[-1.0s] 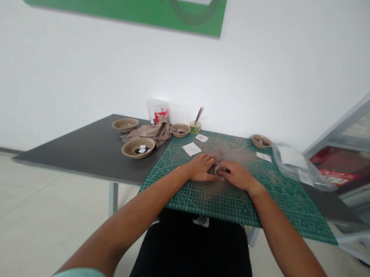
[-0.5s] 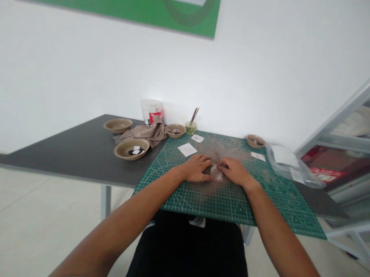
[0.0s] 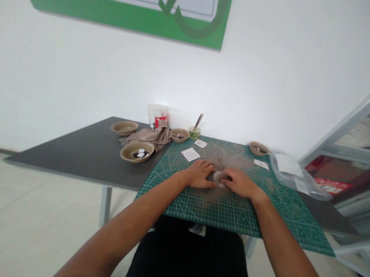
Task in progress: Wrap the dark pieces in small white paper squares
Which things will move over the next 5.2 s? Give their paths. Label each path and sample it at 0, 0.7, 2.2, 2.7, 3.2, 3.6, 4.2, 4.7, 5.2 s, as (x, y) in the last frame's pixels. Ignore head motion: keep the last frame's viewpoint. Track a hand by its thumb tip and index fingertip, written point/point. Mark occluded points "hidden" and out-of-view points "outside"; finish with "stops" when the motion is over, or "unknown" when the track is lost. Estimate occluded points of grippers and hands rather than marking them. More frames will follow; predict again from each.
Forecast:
small dark piece: (223, 178) (224, 174) (221, 171) (223, 173) (218, 174) (221, 172) (215, 175) (220, 178) (216, 174)

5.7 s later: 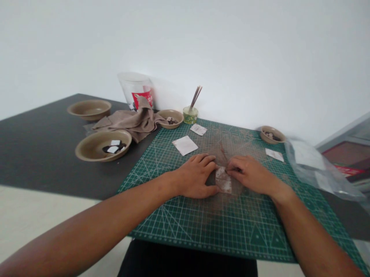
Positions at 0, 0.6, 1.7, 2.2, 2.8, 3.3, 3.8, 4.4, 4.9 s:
small dark piece: (228, 170) (221, 175) (221, 176) (227, 171) (236, 155) (233, 159) (239, 161) (238, 163) (227, 154)
right hand: (227, 175)/(227, 177) (226, 177)/(225, 180) (225, 179)/(223, 180) (225, 174)/(226, 175) (243, 157)/(242, 155) (239, 161)/(238, 161) (239, 165)/(236, 158) (241, 166)/(236, 158) (233, 170)/(229, 162)

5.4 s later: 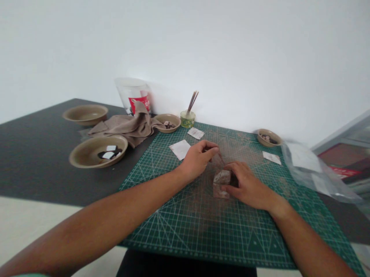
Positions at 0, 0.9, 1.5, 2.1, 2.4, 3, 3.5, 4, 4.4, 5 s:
small dark piece: hidden hidden hidden (218, 144) (218, 147) hidden hidden hidden (226, 146) (221, 149)
brown-stained paper square: (221, 184) (219, 174) (219, 130) (215, 134) stops
left hand: (218, 149)/(217, 150) (213, 144)/(211, 144) (222, 156)/(223, 149) (218, 146)/(218, 142) (220, 149)/(221, 143) (211, 149)/(212, 141) (211, 149)/(212, 141) (211, 144)/(212, 142) (220, 150)/(222, 138) (222, 154)/(224, 146)
right hand: (224, 187)/(222, 173) (230, 182)/(220, 179) (222, 131)/(222, 132) (223, 150)/(219, 140) (221, 150)/(217, 143) (194, 205)/(191, 206) (193, 203)/(194, 207) (196, 198)/(196, 202) (229, 146)/(231, 148) (225, 148)/(225, 150)

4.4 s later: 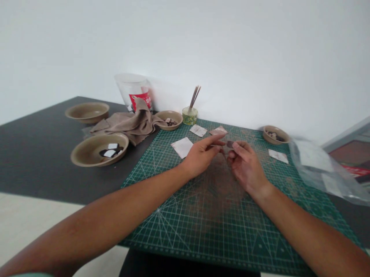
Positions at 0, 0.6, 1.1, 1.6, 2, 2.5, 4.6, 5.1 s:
small dark piece: (230, 144) (225, 147) (224, 150) (225, 150) (224, 149) (223, 150) hidden hidden
creased white paper square: (278, 156) (278, 156) (278, 156) (278, 156) (278, 156) (278, 156) hidden (250, 158)
left hand: (223, 148)/(225, 135) (225, 152)/(227, 144) (223, 148)/(230, 142) (225, 148)/(230, 147) (227, 157)/(229, 146) (227, 156)/(229, 147) (196, 150)/(190, 139) (196, 150)/(191, 138)
right hand: (233, 144)/(235, 146) (228, 147)/(228, 148) (227, 150)/(226, 146) (227, 148)/(224, 146) (228, 147)/(224, 147) (227, 148)/(223, 147) (272, 147)/(272, 151) (254, 164)/(250, 167)

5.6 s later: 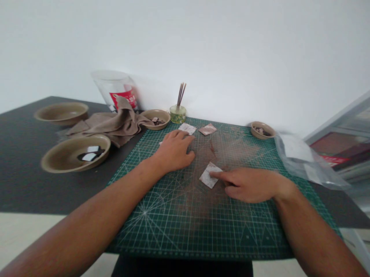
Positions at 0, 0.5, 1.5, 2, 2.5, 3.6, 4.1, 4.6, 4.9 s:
creased white paper square: (210, 175) (211, 185) (214, 179) stops
left hand: (192, 152)/(196, 140) (203, 188)/(211, 174) (208, 186)/(207, 170) (210, 186)/(209, 167) (210, 187)/(207, 170) stops
right hand: (228, 190)/(208, 177) (230, 186)/(214, 180) (214, 179)/(209, 179) (214, 178)/(211, 181) (215, 180)/(214, 183) (216, 177)/(213, 177) (216, 176)/(213, 179) (214, 180)/(212, 182) (215, 181)/(213, 184)

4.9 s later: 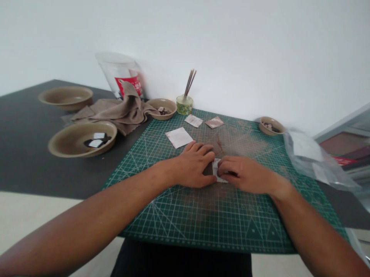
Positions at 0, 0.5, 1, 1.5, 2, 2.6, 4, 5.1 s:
small dark piece: (220, 172) (217, 160) (221, 174) (221, 163) (215, 169) (223, 170) (224, 170) (217, 173)
right hand: (221, 174)/(219, 177) (222, 165)/(220, 168) (224, 175)/(223, 178) (222, 168)/(221, 170) (219, 172)/(218, 175) (223, 172)/(223, 175) (224, 172)/(222, 175) (220, 176)/(218, 178)

